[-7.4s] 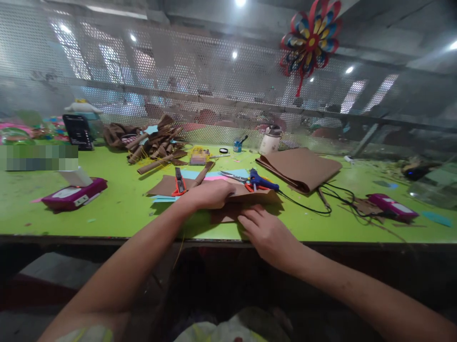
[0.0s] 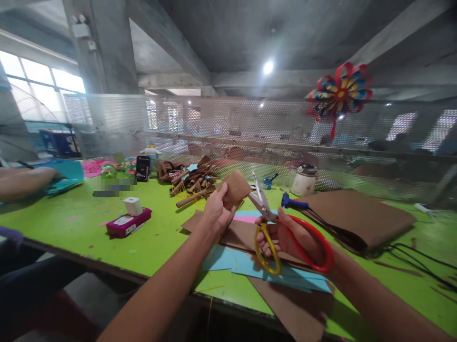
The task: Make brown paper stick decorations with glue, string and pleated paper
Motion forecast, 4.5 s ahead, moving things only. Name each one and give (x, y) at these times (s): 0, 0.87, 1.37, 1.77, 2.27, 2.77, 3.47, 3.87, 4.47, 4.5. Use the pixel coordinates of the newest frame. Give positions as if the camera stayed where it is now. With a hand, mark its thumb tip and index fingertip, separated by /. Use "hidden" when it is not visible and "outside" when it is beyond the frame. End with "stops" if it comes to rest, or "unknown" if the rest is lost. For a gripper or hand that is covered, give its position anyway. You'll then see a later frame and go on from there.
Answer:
small brown paper piece: (236, 188) (239, 189) (245, 191) (247, 191) (248, 191) (248, 192) (250, 199) (255, 209) (266, 219) (265, 218)
red and yellow scissors: (278, 228) (284, 229) (287, 229) (289, 233) (287, 233) (288, 233) (296, 220) (300, 225) (314, 235) (314, 235)
left hand: (228, 184)/(228, 182) (231, 187)/(233, 182) (239, 187)/(240, 181) (241, 188)/(241, 183) (242, 190)/(241, 183) (242, 190)/(242, 184) (247, 194)/(249, 190) (254, 201)/(252, 199) (263, 206)/(264, 210) (261, 204)/(264, 210)

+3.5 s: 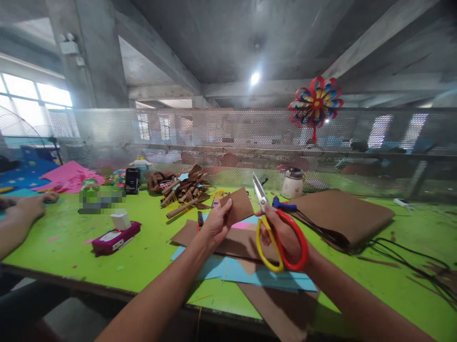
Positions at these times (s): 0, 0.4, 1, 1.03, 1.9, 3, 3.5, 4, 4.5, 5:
small brown paper piece: (238, 206) (243, 215) (253, 225) (253, 224) (239, 227) (240, 228) (247, 231) (256, 234) (257, 238) (259, 238)
red and yellow scissors: (273, 223) (287, 228) (305, 234) stops
left hand: (234, 201)/(237, 197) (241, 208)/(240, 206) (249, 212)/(252, 216) (248, 211)/(251, 216) (236, 211)/(235, 215) (240, 211)/(240, 218) (246, 213)/(244, 217) (239, 208)/(242, 216) (255, 224)/(254, 221) (251, 215)/(256, 220)
right hand: (267, 208)/(257, 217) (283, 227)/(280, 220) (260, 219)/(260, 228) (260, 219)/(262, 229) (264, 247)/(256, 249) (280, 274)/(282, 280) (264, 221)/(264, 221) (264, 222)/(263, 225) (263, 227)/(259, 221) (264, 228)/(259, 223)

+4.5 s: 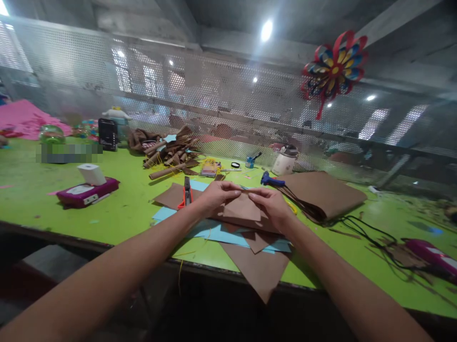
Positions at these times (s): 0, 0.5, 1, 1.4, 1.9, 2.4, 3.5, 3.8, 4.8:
small brown paper piece: (242, 207) (244, 207) (244, 213) (244, 212) (245, 212) (246, 215) (247, 214) (247, 215) (256, 209)
left hand: (242, 194)/(241, 191) (239, 184)/(244, 190) (243, 197)/(243, 201) (247, 197)/(243, 204) (246, 197)/(243, 204) (249, 198)/(243, 206) (249, 198)/(244, 204) (249, 198)/(245, 204) (250, 202)/(251, 205)
right hand: (250, 197)/(247, 192) (251, 198)/(246, 193) (249, 200)/(244, 195) (249, 196)/(248, 198) (250, 195)/(249, 200) (248, 196)/(249, 199) (250, 191)/(252, 200) (248, 193)/(250, 200) (258, 190)/(259, 195)

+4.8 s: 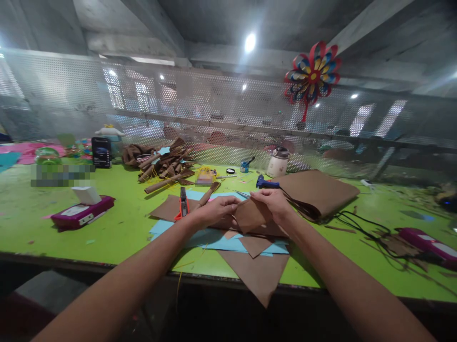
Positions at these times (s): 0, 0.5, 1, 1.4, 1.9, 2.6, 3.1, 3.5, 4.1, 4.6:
small brown paper piece: (251, 214) (250, 207) (239, 207) (243, 222) (237, 205) (242, 221) (243, 220) (242, 219) (247, 218) (249, 221)
left hand: (244, 208)/(245, 210) (238, 204)/(237, 203) (239, 202)/(242, 208) (240, 206)/(240, 205) (236, 195)/(237, 199) (243, 208)/(243, 216) (242, 207)/(243, 213) (242, 209)/(243, 213) (242, 207)/(237, 215) (244, 210)/(242, 217)
right hand: (251, 195)/(253, 200) (258, 191)/(251, 190) (251, 202)/(245, 204) (244, 207)/(243, 208) (246, 204)/(243, 201) (250, 209)/(242, 201) (246, 206)/(248, 207) (246, 206)/(246, 207) (252, 200)/(250, 201) (248, 204)/(251, 207)

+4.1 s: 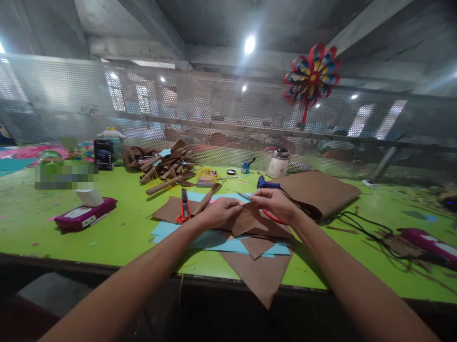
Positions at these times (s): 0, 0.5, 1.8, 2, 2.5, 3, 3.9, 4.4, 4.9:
small brown paper piece: (248, 219) (250, 222) (251, 214) (242, 204) (246, 226) (242, 214) (238, 219) (240, 220) (242, 221)
left hand: (243, 208)/(238, 216) (245, 211)/(243, 218) (239, 207)/(239, 206) (241, 216)/(246, 217) (241, 203)/(241, 207) (237, 206)/(237, 206) (241, 206)/(231, 221) (241, 209)/(235, 220) (241, 209)/(238, 219)
right hand: (253, 201)/(251, 202) (249, 205)/(252, 208) (256, 208)/(246, 197) (251, 212)/(246, 209) (246, 212)/(243, 216) (248, 207)/(247, 209) (244, 208)/(237, 208) (249, 212)/(242, 208) (247, 209)/(246, 212)

